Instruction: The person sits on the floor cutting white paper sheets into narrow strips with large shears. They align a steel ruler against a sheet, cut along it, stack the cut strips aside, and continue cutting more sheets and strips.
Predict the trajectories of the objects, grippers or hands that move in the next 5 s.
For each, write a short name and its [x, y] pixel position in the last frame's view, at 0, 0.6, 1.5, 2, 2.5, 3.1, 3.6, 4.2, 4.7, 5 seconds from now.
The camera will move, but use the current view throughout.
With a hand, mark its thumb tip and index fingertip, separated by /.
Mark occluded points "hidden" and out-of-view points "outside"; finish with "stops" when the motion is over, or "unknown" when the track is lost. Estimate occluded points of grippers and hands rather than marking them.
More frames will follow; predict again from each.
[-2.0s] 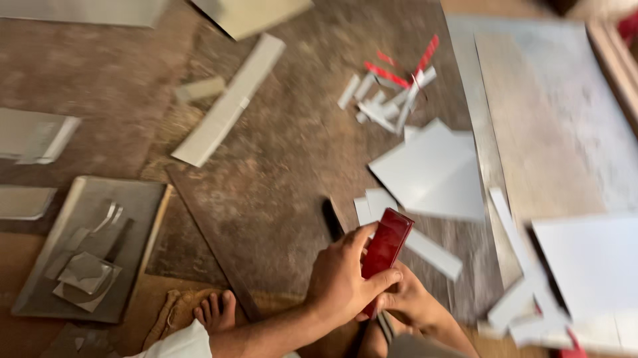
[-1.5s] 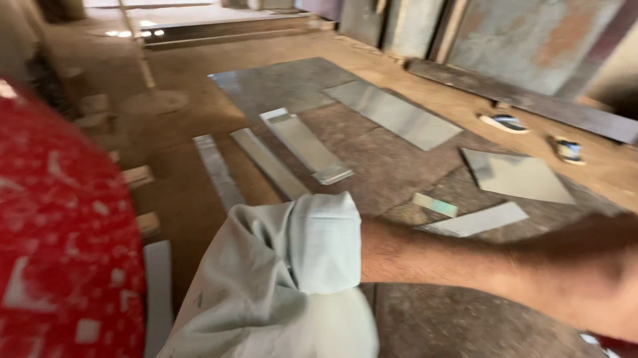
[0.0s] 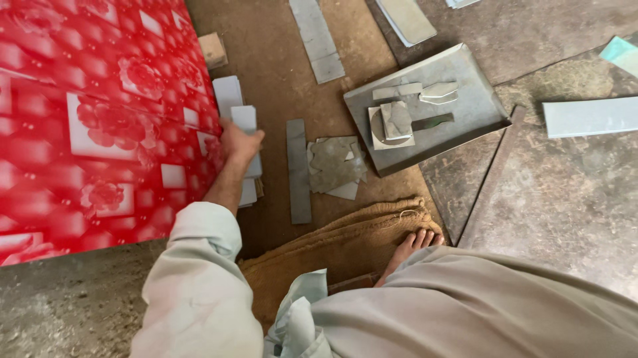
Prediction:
long steel ruler: [488, 177] [488, 177] [488, 177] [472, 225] [451, 191] [552, 330] [569, 328] [588, 322] [559, 311] [570, 309]
left hand: [263, 127]/[226, 115] [231, 129]/[212, 125] [510, 221]/[519, 213] [500, 234]/[507, 237] [469, 179]/[475, 170] outside outside outside outside outside
right hand: [390, 277]/[394, 249] [400, 271]/[403, 251] outside outside outside outside outside outside outside outside

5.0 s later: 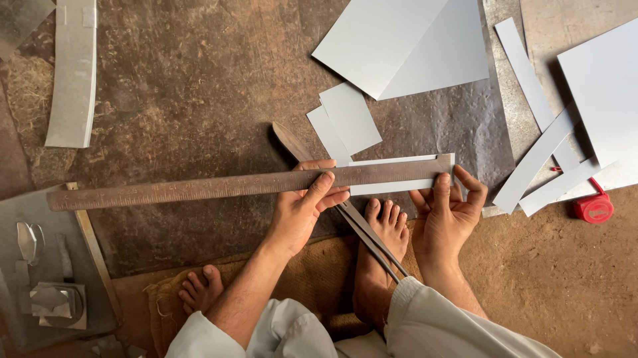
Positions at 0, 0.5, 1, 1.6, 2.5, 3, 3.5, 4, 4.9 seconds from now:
long steel ruler: [249, 184] [254, 182] [255, 183] [253, 184] [237, 181] [186, 183] [116, 182] [170, 204] [172, 205]
large shears: [343, 205] [343, 205] [343, 205] [343, 205] [343, 205] [343, 205] [345, 184] [344, 185] [339, 186]
white rectangular sheet piece: [399, 179] [400, 179] [396, 177] [391, 178] [381, 174] [333, 152] [230, 114] [269, 147] [269, 154]
left hand: [325, 177]/[333, 167] [322, 177]/[329, 165] [322, 177]/[327, 164] [319, 178]/[323, 166] [353, 187]/[359, 181] [315, 147]/[325, 143] [207, 101]/[214, 98] [253, 140]/[260, 141] [256, 146]/[262, 144]
right hand: [445, 178]/[456, 171] [444, 181]/[453, 172] [432, 179]/[439, 170] [425, 176]/[428, 175] [416, 174]/[421, 177] [382, 208]/[383, 204] [370, 210]/[376, 212] [371, 213]/[375, 215] [374, 218]/[378, 209]

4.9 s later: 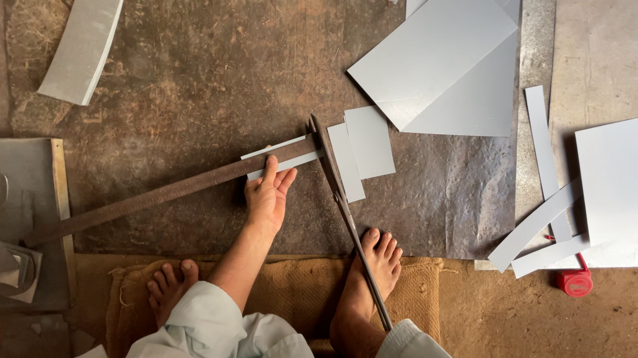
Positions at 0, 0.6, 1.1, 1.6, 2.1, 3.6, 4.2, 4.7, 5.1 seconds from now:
long steel ruler: [171, 192] [135, 150] [198, 165] stops
large shears: [344, 207] [332, 210] [340, 232] stops
white rectangular sheet piece: [283, 159] [262, 147] [256, 251] [263, 205] [311, 218] [307, 202] [312, 201] [394, 215] [394, 216]
short red-backed white strip: [345, 162] [345, 162] [343, 155] [465, 216] stops
wide white sheet offcut: [370, 142] [370, 142] [370, 142] [370, 142] [370, 142] [356, 142] [460, 200] [436, 212] [405, 213]
left hand: [273, 149]/[279, 148] [252, 138]/[258, 136] [257, 238]/[257, 237] [258, 198]/[254, 179] [303, 218]/[303, 192] [299, 203]/[282, 173] [303, 204]/[288, 174] [378, 214]/[379, 171] [379, 212]/[397, 157]
right hand: [371, 247]/[377, 238] [366, 248]/[373, 234] [333, 163]/[325, 129] [353, 222]/[355, 201] [327, 224]/[326, 210] [345, 171]/[387, 158] [465, 220]/[461, 214] [447, 240]/[444, 233] [424, 242]/[420, 231]

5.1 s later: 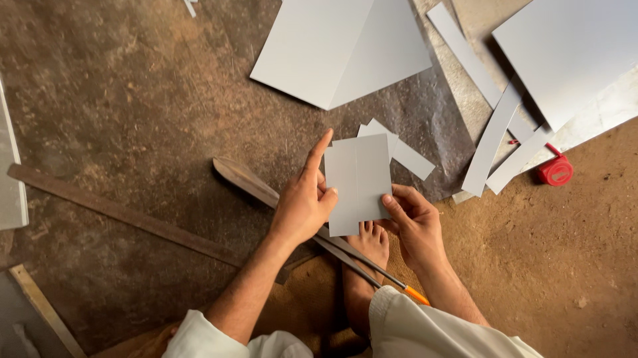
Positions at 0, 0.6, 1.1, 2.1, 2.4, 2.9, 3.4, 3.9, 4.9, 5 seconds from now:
white rectangular sheet piece: [341, 192] [323, 198] [338, 173] [217, 214] stops
short red-backed white strip: [407, 154] [407, 154] [407, 154] [407, 154] [407, 154] [407, 154] [405, 157] [421, 145] [384, 126] [384, 126]
wide white sheet offcut: [363, 179] [350, 194] [362, 159] [353, 153] stops
long white strip: [519, 160] [519, 160] [519, 160] [283, 187] [259, 173] [259, 179] [269, 165] [270, 169] [277, 165] [273, 162]
long white strip: [491, 137] [491, 137] [491, 137] [306, 159] [284, 172] [282, 179] [283, 173] hidden hidden hidden
long white strip: [475, 68] [475, 68] [475, 68] [475, 68] [475, 68] [494, 83] [264, 160] [275, 164] [305, 137] [325, 131]
left hand: [333, 191]/[324, 134] [319, 200]/[301, 152] [332, 173]/[324, 156] [321, 201]/[309, 182] [304, 186]/[288, 176] [290, 180]/[291, 171] [291, 167]/[286, 164] [275, 173]/[282, 167] [259, 163]/[263, 160] [238, 160]/[241, 157]
right hand: [388, 199]/[383, 190] [368, 215]/[363, 208] [362, 215]/[367, 198] [339, 260]/[349, 228] [389, 185]/[400, 159] [352, 227]/[353, 206] [392, 185]/[409, 165] [424, 170]/[434, 173] [373, 186]/[368, 183] [389, 161]/[384, 157]

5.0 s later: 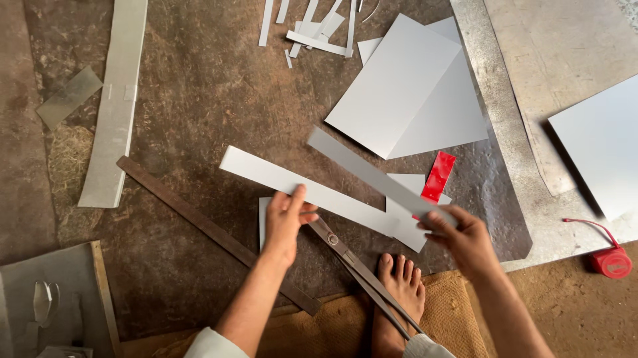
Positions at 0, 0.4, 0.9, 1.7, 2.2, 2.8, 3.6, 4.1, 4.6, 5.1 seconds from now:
large shears: [341, 249] [343, 250] [352, 237] [351, 245] [351, 244] [362, 249] [353, 249] [359, 247] stops
long white strip: [321, 198] [237, 179] [227, 195] [247, 221] [263, 216] [239, 180] [272, 203] [295, 214] [306, 223] [284, 183]
long white strip: [379, 179] [396, 176] stops
left hand: [303, 190]/[303, 187] [229, 178]/[235, 178] [218, 199]/[227, 195] [216, 239]/[221, 241] [246, 230]/[250, 229] [217, 203]/[216, 202] [245, 224]/[246, 223] [253, 227]/[262, 225] [264, 232]/[273, 232] [256, 195]/[261, 194]
right hand: [437, 218]/[431, 213] [379, 274]/[388, 259] [383, 266]/[387, 263] [388, 275]/[390, 261] [390, 274]/[391, 263] [386, 264]/[392, 257] [389, 273]/[391, 259] [390, 275]/[393, 259] [389, 273]/[394, 259] [386, 268]/[390, 257]

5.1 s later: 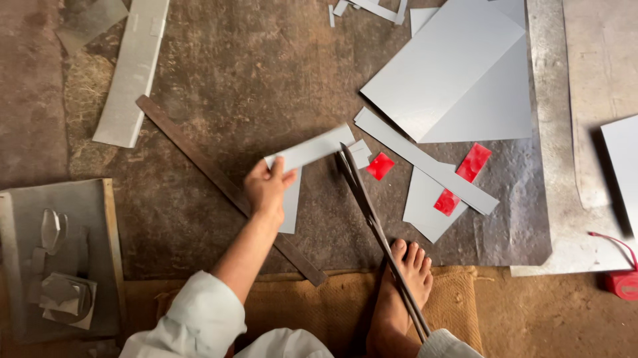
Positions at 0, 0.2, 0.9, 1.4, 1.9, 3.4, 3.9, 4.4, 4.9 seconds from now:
large shears: [375, 227] [374, 229] [372, 231] [370, 235] [364, 238] [370, 239] stops
long white strip: [309, 149] [328, 181] [339, 178] [335, 182] [325, 189] hidden hidden hidden hidden
long white strip: [428, 159] [428, 159] [428, 159] [428, 159] [428, 159] [314, 125] [303, 207] [316, 185] [305, 174]
left hand: [277, 157]/[282, 156] [298, 183]/[302, 182] [329, 181]/[327, 182] [329, 180]/[328, 177] [320, 182]/[316, 178] [293, 132]/[290, 131] [287, 229]/[278, 214] [310, 206]/[308, 180] [289, 199]/[278, 183]
right hand: [397, 252]/[403, 242] [399, 259]/[402, 250] [397, 259]/[402, 248] [394, 262]/[400, 244] [396, 266]/[400, 247] [397, 261]/[402, 243] [398, 262]/[405, 244] [396, 255]/[402, 243] [397, 262]/[404, 245]

